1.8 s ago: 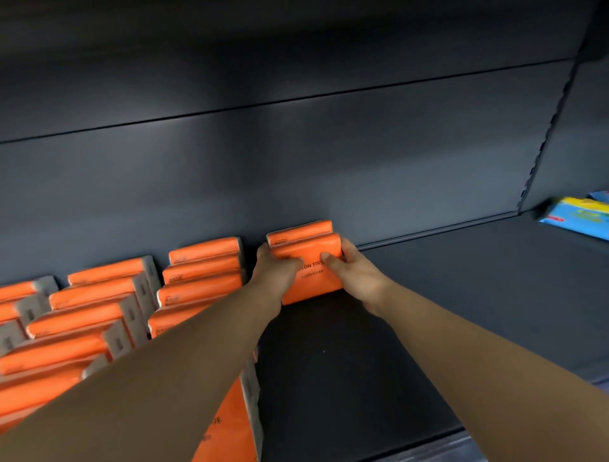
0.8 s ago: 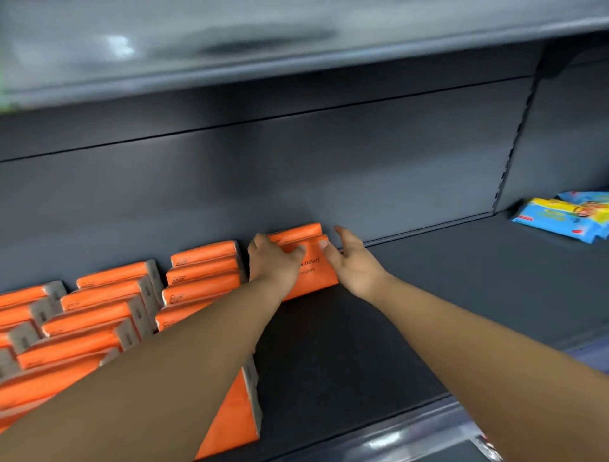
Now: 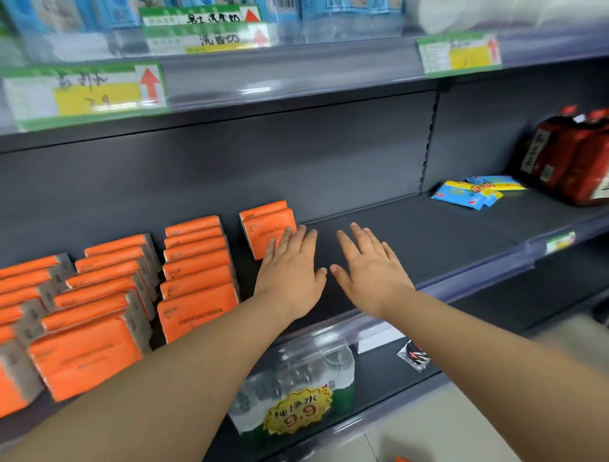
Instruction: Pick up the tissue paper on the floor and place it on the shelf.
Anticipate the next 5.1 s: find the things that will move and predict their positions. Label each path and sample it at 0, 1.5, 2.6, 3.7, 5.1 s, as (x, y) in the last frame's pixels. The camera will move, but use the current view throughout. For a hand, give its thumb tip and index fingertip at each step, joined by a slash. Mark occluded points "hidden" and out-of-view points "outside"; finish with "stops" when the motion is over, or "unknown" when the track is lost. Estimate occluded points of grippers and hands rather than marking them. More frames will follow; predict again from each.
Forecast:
orange tissue pack: hidden outside outside (381, 461) (272, 314)
orange tissue pack: hidden outside outside outside (318, 297)
left hand: (324, 262)/(312, 222) outside outside (377, 456)/(366, 442) (295, 292)/(289, 285)
right hand: (333, 262)/(340, 227) outside outside outside (329, 292)/(325, 289)

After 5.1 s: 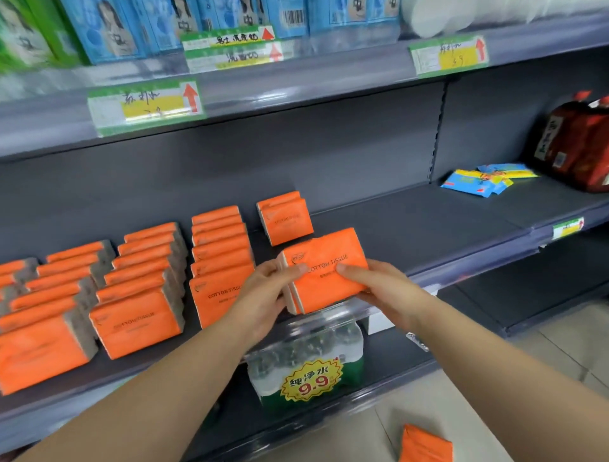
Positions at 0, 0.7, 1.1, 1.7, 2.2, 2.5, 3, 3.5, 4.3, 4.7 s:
orange tissue pack: (286, 284) (280, 244) (291, 214) stops
orange tissue pack: (325, 270) (308, 241) (299, 235) (296, 240) stops
left hand: (306, 266)/(301, 261) (292, 238)/(291, 229) (284, 231)/(280, 220) (285, 239)/(282, 226) (290, 237)/(281, 227) (294, 228)/(279, 223) (302, 223)/(275, 204) (349, 256)/(338, 217) (395, 395)/(404, 350) outside/(421, 436)
right hand: (335, 266)/(332, 265) (316, 243)/(316, 234) (309, 240)/(309, 222) (306, 246)/(305, 218) (305, 239)/(308, 218) (305, 227)/(319, 207) (327, 225)/(334, 196) (362, 270)/(366, 229) (443, 406)/(441, 357) outside/(451, 429)

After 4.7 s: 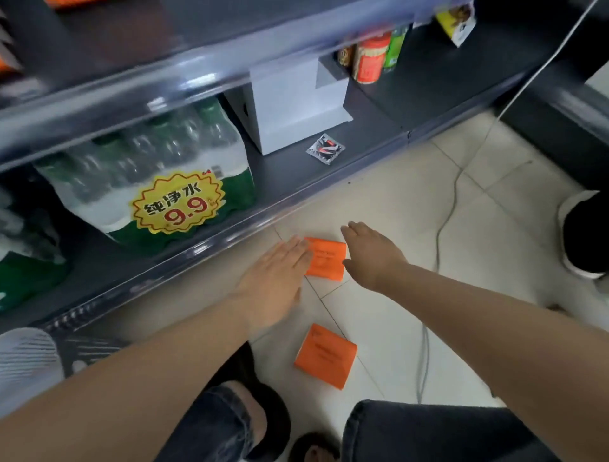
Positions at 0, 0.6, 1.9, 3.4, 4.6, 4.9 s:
orange tissue pack: (326, 355) (326, 355) (303, 319) outside outside outside
orange tissue pack: (325, 259) (325, 259) (326, 250) (15, 67) outside outside
left hand: (300, 280)/(313, 239) (322, 343)/(328, 296) (289, 323)/(280, 314) outside outside outside
right hand: (351, 257)/(345, 228) (340, 260)/(339, 241) (335, 259)/(350, 256) (51, 61)/(95, 34) outside outside

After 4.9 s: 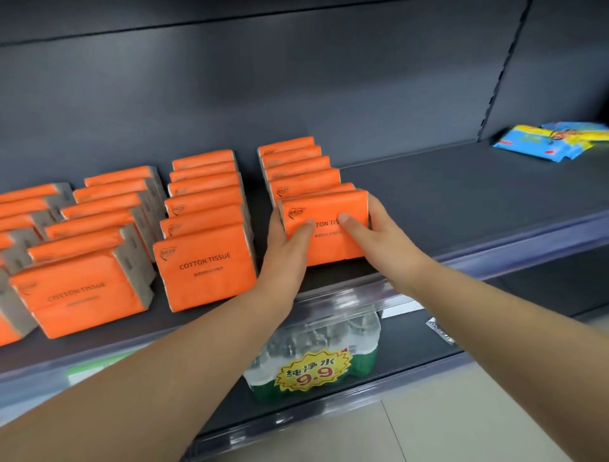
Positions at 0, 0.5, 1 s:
left hand: (311, 219)/(303, 194) (313, 227)/(301, 207) (307, 224)/(297, 207)
right hand: (341, 212)/(345, 189) (333, 223)/(341, 202) (337, 216)/(342, 201)

